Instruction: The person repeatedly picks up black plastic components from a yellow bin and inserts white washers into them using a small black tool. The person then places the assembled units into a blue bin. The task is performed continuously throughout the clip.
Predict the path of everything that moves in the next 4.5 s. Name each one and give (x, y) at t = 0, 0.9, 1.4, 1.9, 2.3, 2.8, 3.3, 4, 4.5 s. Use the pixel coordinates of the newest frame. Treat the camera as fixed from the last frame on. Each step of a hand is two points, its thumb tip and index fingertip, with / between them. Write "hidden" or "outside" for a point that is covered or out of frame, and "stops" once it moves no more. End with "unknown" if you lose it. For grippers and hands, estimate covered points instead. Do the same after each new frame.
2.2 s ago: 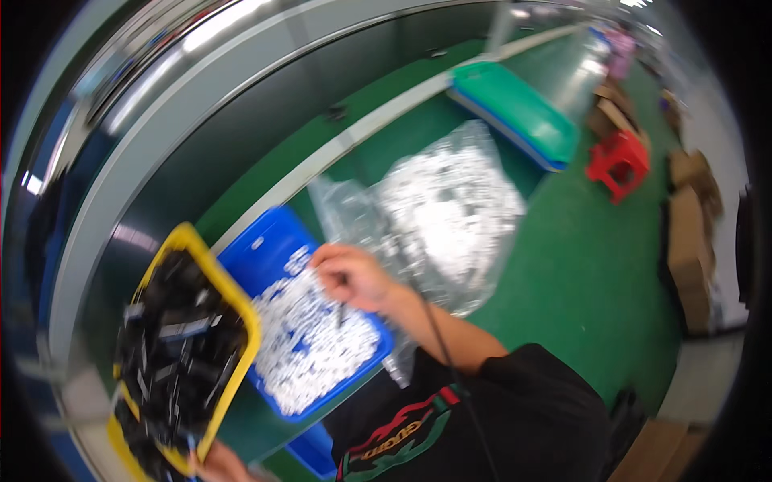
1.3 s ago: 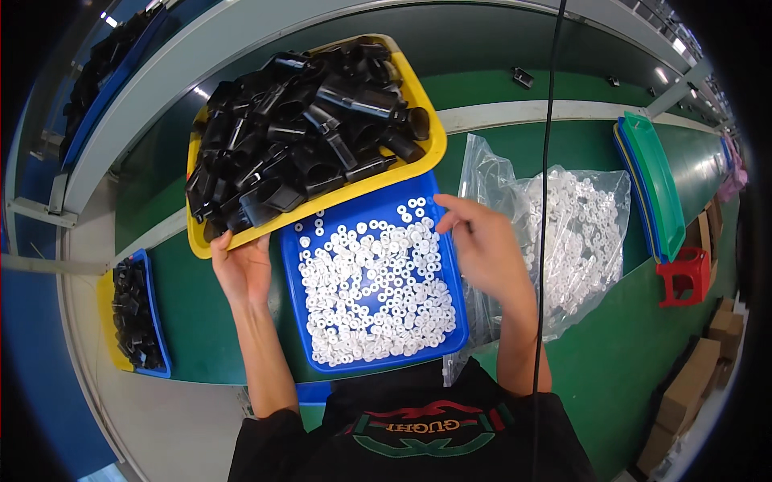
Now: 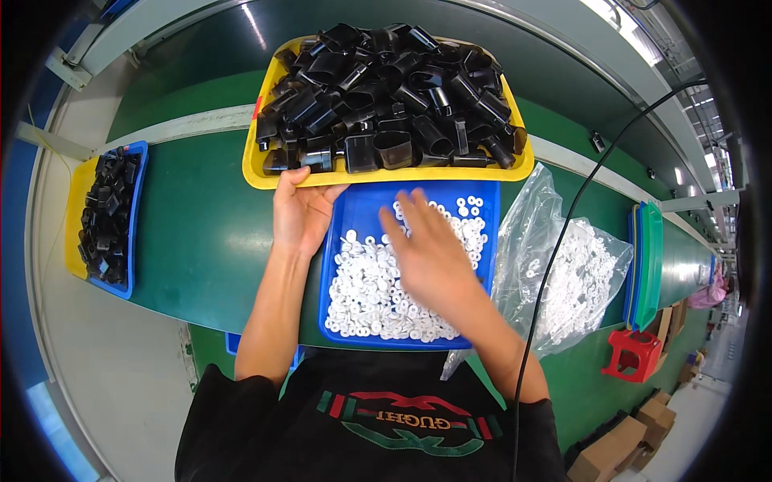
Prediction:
yellow tray of black plastic parts: (386, 111) (384, 112) (378, 111) (377, 111) (385, 114) (414, 121) (426, 148) (431, 148) (422, 139)
small black rod tool: hidden hidden hidden hidden (496, 272) (513, 283) (520, 302) (521, 298) (516, 285)
black plastic housing: (361, 153) (361, 152) (366, 152) (367, 155) (363, 158) (382, 184) (399, 215) (398, 220) (384, 206)
left hand: (302, 167)/(324, 150) (304, 166)/(328, 152) (306, 164)/(331, 153) (307, 165)/(331, 153) (303, 167)/(327, 153) (321, 182)/(338, 161) (339, 210)/(353, 193) (260, 212)/(280, 196) (264, 197)/(289, 180)
right hand: (406, 245)/(395, 210) (458, 250)/(460, 218) (452, 238)/(458, 204) (407, 264)/(397, 231) (519, 220)/(514, 191) (531, 218)/(519, 205) (535, 247)/(524, 230) (533, 240)/(521, 220) (525, 225)/(512, 207)

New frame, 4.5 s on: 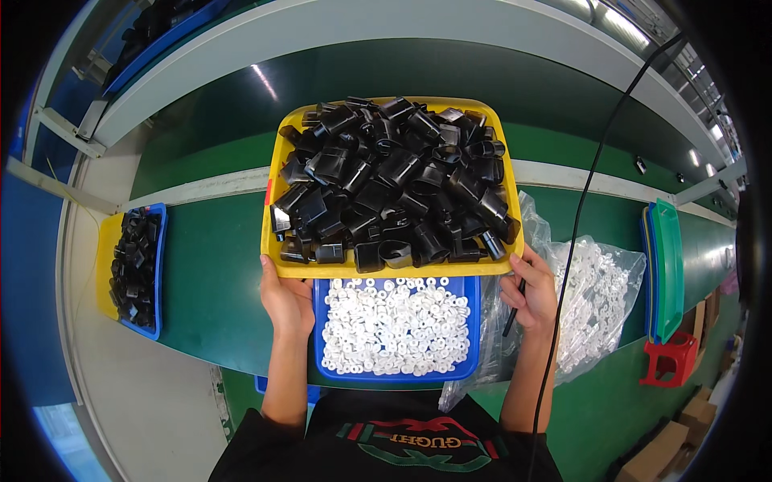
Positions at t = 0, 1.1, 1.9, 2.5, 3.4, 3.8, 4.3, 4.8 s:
yellow tray of black plastic parts: (392, 189) (392, 199) (389, 209) stops
small black rod tool: (511, 317) (513, 328) (489, 341) hidden hidden hidden hidden hidden
black plastic housing: (368, 255) (372, 267) (370, 273) (346, 295) (399, 335) (412, 326) (420, 328) (395, 347)
left hand: (263, 255)/(285, 237) (265, 262)/(280, 243) (362, 287)/(352, 264) (350, 309)/(332, 268) (400, 349)/(383, 319) (407, 346)/(390, 315) (357, 336)/(372, 300) (406, 359)/(412, 310)
right hand: (515, 255)/(501, 238) (518, 265)/(514, 244) (418, 323)/(420, 314) (427, 319)/(423, 308) (396, 362)/(407, 318) (402, 350)/(418, 304) (424, 347)/(422, 301) (462, 357)/(449, 322)

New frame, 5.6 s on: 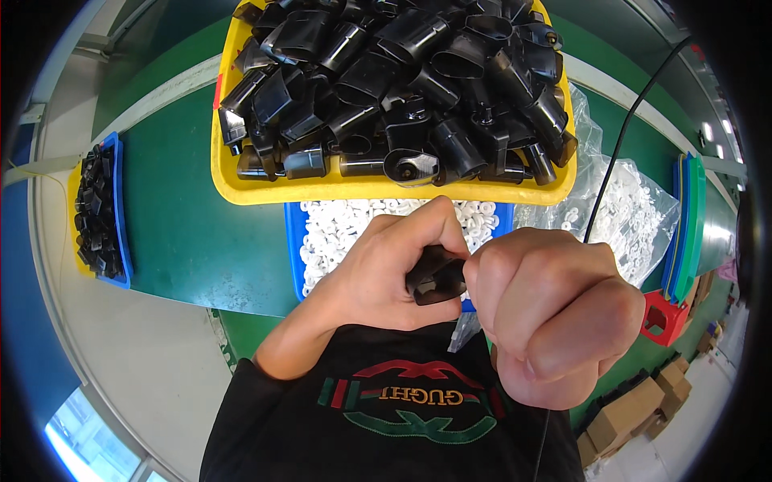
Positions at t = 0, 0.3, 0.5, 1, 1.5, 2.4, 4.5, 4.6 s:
small black rod tool: hidden hidden hidden (523, 267) (506, 245) (496, 239) (440, 310) (441, 309)
black plastic housing: (435, 276) (434, 275) (444, 260) (371, 255) (274, 261) (206, 19) hidden hidden
left hand: (452, 304)/(452, 259) (462, 308)/(451, 256) (481, 286)/(460, 232) (384, 267)/(384, 234) (303, 258)/(288, 213) (224, 19)/(207, 11) (379, 287)/(393, 221) (380, 287)/(395, 222)
right hand: (476, 345)/(530, 365) (470, 334)/(515, 360) (474, 330)/(522, 342) (572, 343)/(582, 337) (422, 259)/(419, 244) (406, 245)/(401, 235) (357, 305)/(373, 268) (356, 303)/(373, 262)

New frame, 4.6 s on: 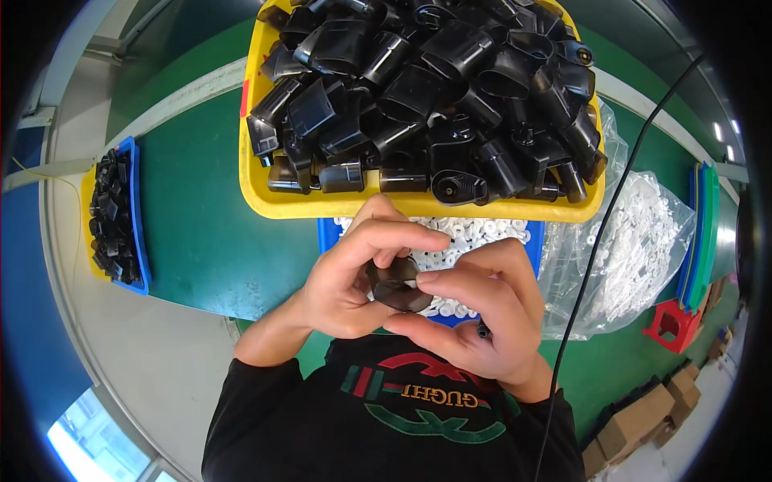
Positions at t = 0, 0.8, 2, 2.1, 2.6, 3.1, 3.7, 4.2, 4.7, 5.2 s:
small black rod tool: (484, 329) (485, 282) hidden hidden (519, 263) (505, 255) (507, 252) (509, 259) (505, 292) (495, 345)
black plastic housing: (398, 284) (412, 291) (424, 290) (419, 290) (344, 275) (204, 56) outside outside hidden hidden
black plastic housing: hidden hidden hidden hidden hidden hidden hidden (251, 28) (412, 283) (426, 290)
left hand: (419, 304)/(443, 244) (428, 292)/(449, 271) (445, 301)/(431, 267) (437, 302)/(429, 269) (377, 270)/(359, 253) (224, 45)/(206, 51) outside (249, 41)/(234, 19) (415, 298)/(425, 250) (434, 307)/(428, 262)
right hand: (397, 321)/(421, 284) (516, 388)/(511, 388) (409, 347)/(461, 352) (419, 372)/(466, 371) (452, 305)/(450, 302) (429, 276)/(427, 269) (423, 270)/(431, 269) (428, 277)/(433, 275) (442, 320)/(452, 305) (423, 313)/(448, 278)

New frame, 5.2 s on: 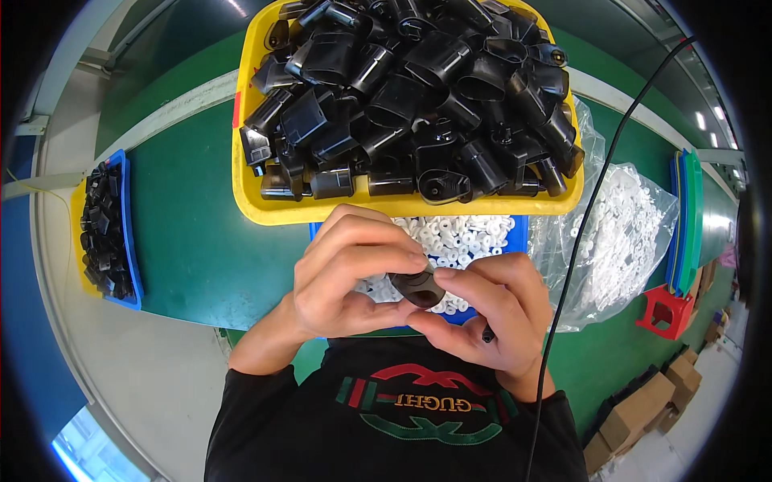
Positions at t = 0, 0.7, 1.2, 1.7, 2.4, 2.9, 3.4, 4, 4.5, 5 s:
small black rod tool: (489, 333) (502, 322) (498, 327) (430, 285) hidden hidden hidden hidden hidden (517, 253)
black plastic housing: (417, 286) (432, 276) (414, 300) (408, 290) (407, 283) (405, 284) (403, 288) (401, 294) (390, 280) (214, 228)
left hand: (426, 302)/(418, 257) (385, 340)/(369, 252) (423, 300)/(437, 264) (424, 303)/(427, 271) (424, 309)/(433, 273) (422, 314)/(427, 275) (418, 312)/(419, 281) (415, 330)/(429, 286) (412, 304)/(408, 274) (169, 255)/(236, 192)
right hand: (416, 309)/(438, 270) (436, 300)/(455, 262) (444, 331)/(456, 289) (511, 360)/(501, 375) (478, 331)/(473, 357) (495, 354)/(476, 361) (506, 369)/(495, 362) (510, 362)/(473, 366) (456, 367)/(479, 370) (449, 295)/(455, 291)

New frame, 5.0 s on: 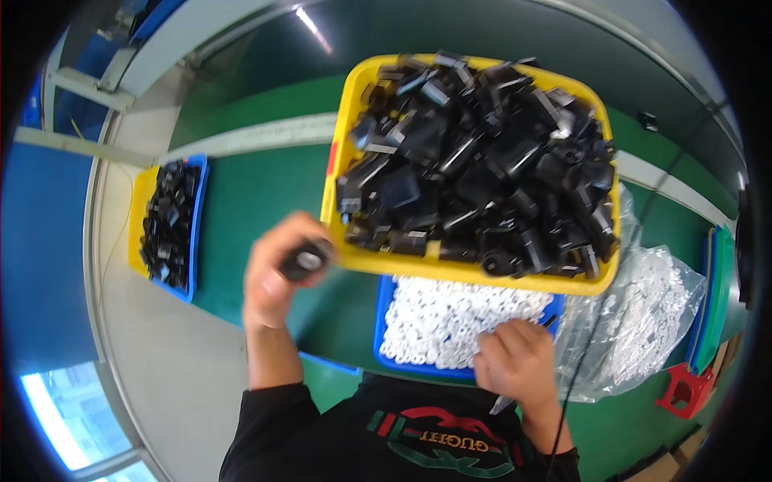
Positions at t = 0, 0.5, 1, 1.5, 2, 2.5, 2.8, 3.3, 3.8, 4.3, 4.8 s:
small black rod tool: (549, 322) (532, 309) (529, 307) (523, 305) (533, 310) (523, 353) (511, 391) (512, 372) (523, 391) (514, 376) (509, 330)
black plastic housing: (305, 260) (320, 69) hidden hidden hidden (412, 54) (412, 54) hidden hidden hidden hidden
black plastic housing: hidden hidden hidden (435, 64) (420, 38) (421, 287) (449, 310) (449, 320) (472, 343) (466, 334) (447, 343)
small white washer: hidden hidden hidden hidden hidden (474, 323) (471, 345) hidden hidden hidden hidden
left hand: (272, 276)/(326, 233) (336, 73)/(317, 69) (403, 40)/(400, 13) (424, 73)/(442, 56) (413, 49)/(431, 18) (414, 308)/(396, 279) (439, 323)/(417, 290) (441, 331)/(425, 291) (400, 320)/(396, 280) (446, 351)/(451, 297) (447, 351)/(465, 324)
right hand: (485, 350)/(491, 348) (467, 315)/(472, 298) (463, 323)/(469, 313) (456, 319)/(463, 313) (461, 324)/(462, 299) (476, 331)/(478, 317) (469, 346)/(478, 329) (458, 343)/(484, 303) (473, 355)/(494, 319) (468, 352)/(481, 315) (517, 395)/(521, 394)

